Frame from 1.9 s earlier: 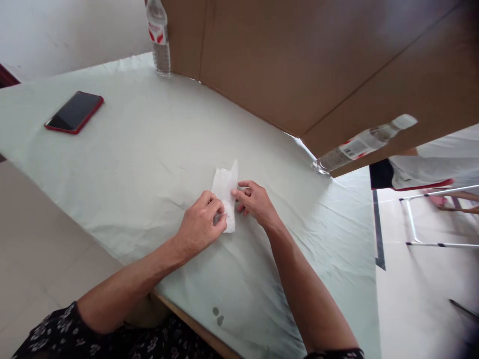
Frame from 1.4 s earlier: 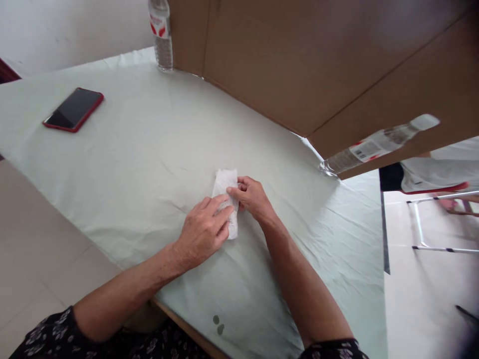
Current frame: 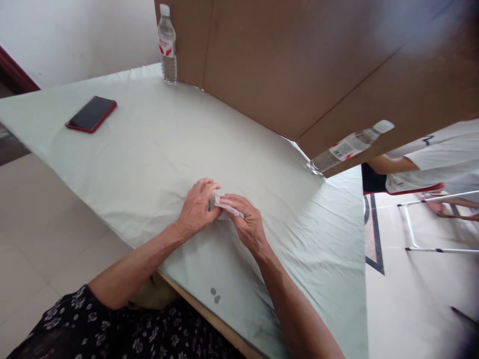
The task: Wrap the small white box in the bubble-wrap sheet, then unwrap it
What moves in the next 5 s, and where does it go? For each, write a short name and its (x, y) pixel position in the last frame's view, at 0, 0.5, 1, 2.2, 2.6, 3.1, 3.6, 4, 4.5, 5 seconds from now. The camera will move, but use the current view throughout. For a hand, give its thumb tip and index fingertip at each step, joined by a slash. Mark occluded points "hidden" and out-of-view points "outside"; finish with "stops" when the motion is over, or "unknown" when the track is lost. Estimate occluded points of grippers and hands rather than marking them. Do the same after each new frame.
bubble-wrap sheet: (224, 204) (221, 214) (222, 205) (221, 203) (220, 204) (219, 202) (220, 204) (220, 205) (220, 208) (216, 208)
left hand: (217, 204)/(218, 191) (210, 220)/(220, 204) (216, 204)/(216, 201) (219, 211)/(219, 184) (222, 211)/(220, 184) (221, 210)/(221, 185) (220, 208)/(218, 186) (220, 208)/(219, 186) (220, 206)/(221, 192) (219, 202)/(221, 200)
right hand: (226, 207)/(218, 202) (223, 223)/(217, 208) (225, 207)/(220, 198) (216, 217)/(219, 198) (218, 212)/(220, 195) (223, 213)/(231, 184) (228, 204)/(232, 189) (229, 187)/(230, 180) (226, 192)/(227, 190) (224, 202)/(221, 204)

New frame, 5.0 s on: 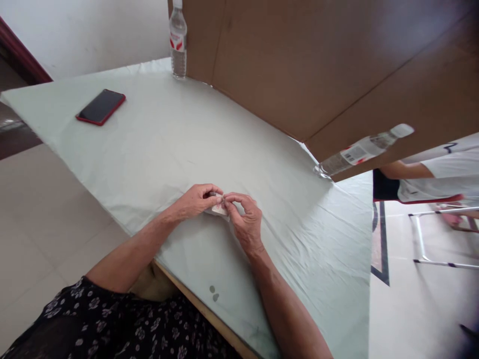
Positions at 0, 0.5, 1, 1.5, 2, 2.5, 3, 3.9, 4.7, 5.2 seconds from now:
bubble-wrap sheet: (219, 206) (215, 206) (220, 205) (224, 200) (224, 197) (224, 197) (223, 198) (219, 197) (224, 198) (228, 194)
small white box with red logo: (219, 208) (215, 208) (221, 206) (225, 200) (225, 198) (224, 198) (224, 199) (219, 196) (222, 202) (224, 203)
left hand: (222, 200)/(224, 199) (220, 200)/(222, 198) (220, 199)/(223, 197) (215, 196)/(218, 180) (215, 204)/(224, 177) (215, 205)/(225, 179) (216, 206)/(224, 178) (215, 206)/(225, 178) (226, 205)/(223, 175) (229, 208)/(225, 178)
right hand: (227, 201)/(224, 203) (222, 208)/(216, 209) (219, 219)/(233, 185) (222, 209)/(232, 185) (224, 207)/(233, 185) (223, 208)/(232, 186) (221, 209)/(232, 185) (225, 198)/(222, 195) (235, 180)/(230, 183) (240, 153)/(237, 158)

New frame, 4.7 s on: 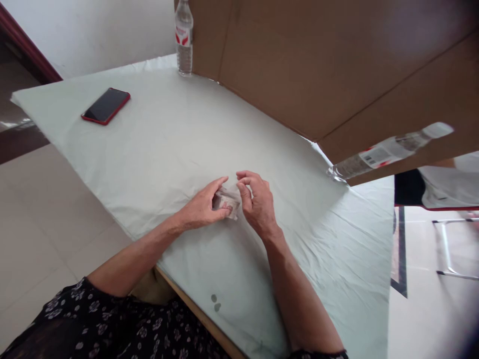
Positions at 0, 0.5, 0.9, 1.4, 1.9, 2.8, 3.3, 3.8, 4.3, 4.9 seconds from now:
bubble-wrap sheet: (228, 202) (233, 197) (230, 198) (235, 197) (237, 194) (236, 187) (230, 187) (228, 208) (228, 205) (227, 200)
small white box with red logo: (226, 206) (227, 208) (229, 210) (231, 212) (231, 212) (231, 212) (230, 202) (229, 203) (284, 204) (287, 208)
left hand: (230, 210)/(228, 178) (233, 213)/(230, 180) (228, 194)/(230, 187) (220, 185)/(226, 184) (227, 198)/(220, 188) (211, 188)/(212, 179) (211, 178)/(213, 168) (217, 208)/(226, 180) (224, 224)/(227, 183) (222, 221)/(225, 185)
right hand: (240, 183)/(235, 187) (246, 154)/(243, 159) (248, 168)/(248, 171) (253, 185)/(251, 193) (256, 187)/(256, 187) (261, 187)/(264, 177) (242, 212)/(236, 203) (240, 216)/(239, 201) (277, 207)/(287, 194) (225, 223)/(230, 202)

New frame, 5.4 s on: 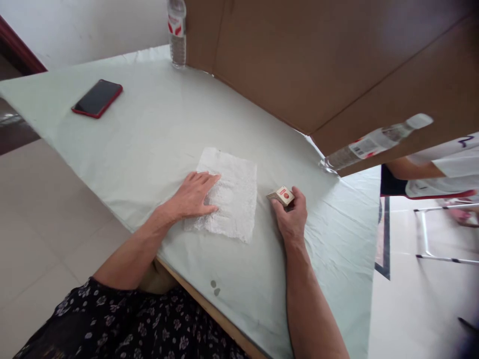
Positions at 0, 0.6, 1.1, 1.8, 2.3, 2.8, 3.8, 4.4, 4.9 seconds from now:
bubble-wrap sheet: (225, 194) (224, 194) (224, 194) (223, 195) (224, 194) (230, 181) (226, 179) (226, 181) (227, 176)
small white box with red logo: (282, 197) (225, 194) (226, 193) (226, 193) (226, 194) (229, 192) (229, 195) (228, 196) hidden
left hand: (215, 206)/(220, 177) (214, 206)/(221, 175) (214, 206)/(220, 176) (210, 188)/(212, 167) (206, 226)/(214, 216) (222, 194)/(220, 195) (227, 191)/(221, 191) (225, 190)/(222, 187) (224, 189)/(223, 185)
right hand: (274, 198)/(290, 185) (223, 201)/(221, 182) (224, 201)/(223, 182) (229, 202)/(231, 178) (229, 204)/(229, 180) (252, 201)/(244, 178) (239, 192)/(241, 195) (245, 190)/(246, 188) (228, 202)/(221, 197)

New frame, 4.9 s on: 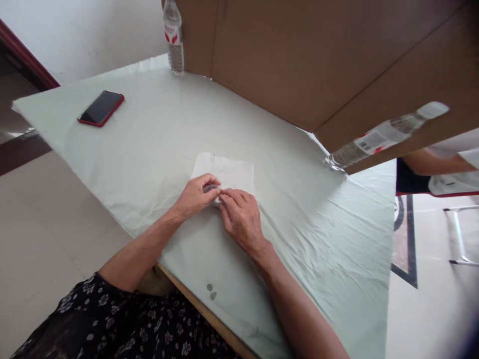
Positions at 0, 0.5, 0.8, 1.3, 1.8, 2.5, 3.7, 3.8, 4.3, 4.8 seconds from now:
bubble-wrap sheet: (224, 177) (224, 179) (221, 180) (221, 179) (224, 178) (228, 177) (235, 184) stops
left hand: (220, 190)/(219, 187) (205, 188)/(206, 180) (195, 187)/(190, 179) (203, 191)/(198, 184) (208, 191)/(200, 194) (214, 187)/(212, 187) (218, 198)/(223, 199) (218, 198)/(225, 199) stops
right hand: (224, 203)/(217, 198) (223, 203)/(216, 196) (221, 204)/(214, 194) (221, 203)/(213, 195) (222, 202)/(213, 195) (221, 202)/(214, 192) (255, 202)/(261, 193) (251, 202)/(261, 191) (239, 195)/(255, 178) (233, 189)/(248, 170)

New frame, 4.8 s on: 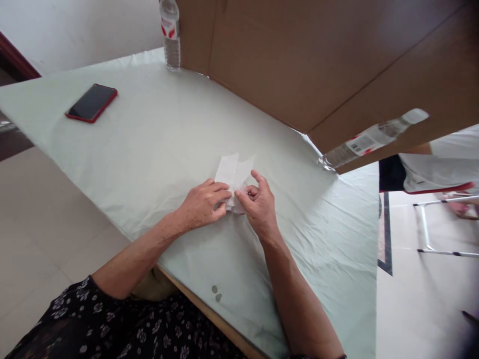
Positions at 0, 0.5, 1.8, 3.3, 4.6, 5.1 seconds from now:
left hand: (221, 201)/(230, 199) (221, 202)/(231, 189) (225, 198)/(233, 180) (225, 198)/(235, 190) (224, 197)/(235, 192) (223, 197)/(216, 178)
right hand: (236, 189)/(249, 171) (235, 199)/(238, 175) (238, 185)/(233, 167) (238, 171)/(243, 167) (234, 162)/(234, 163) (234, 181)/(234, 184)

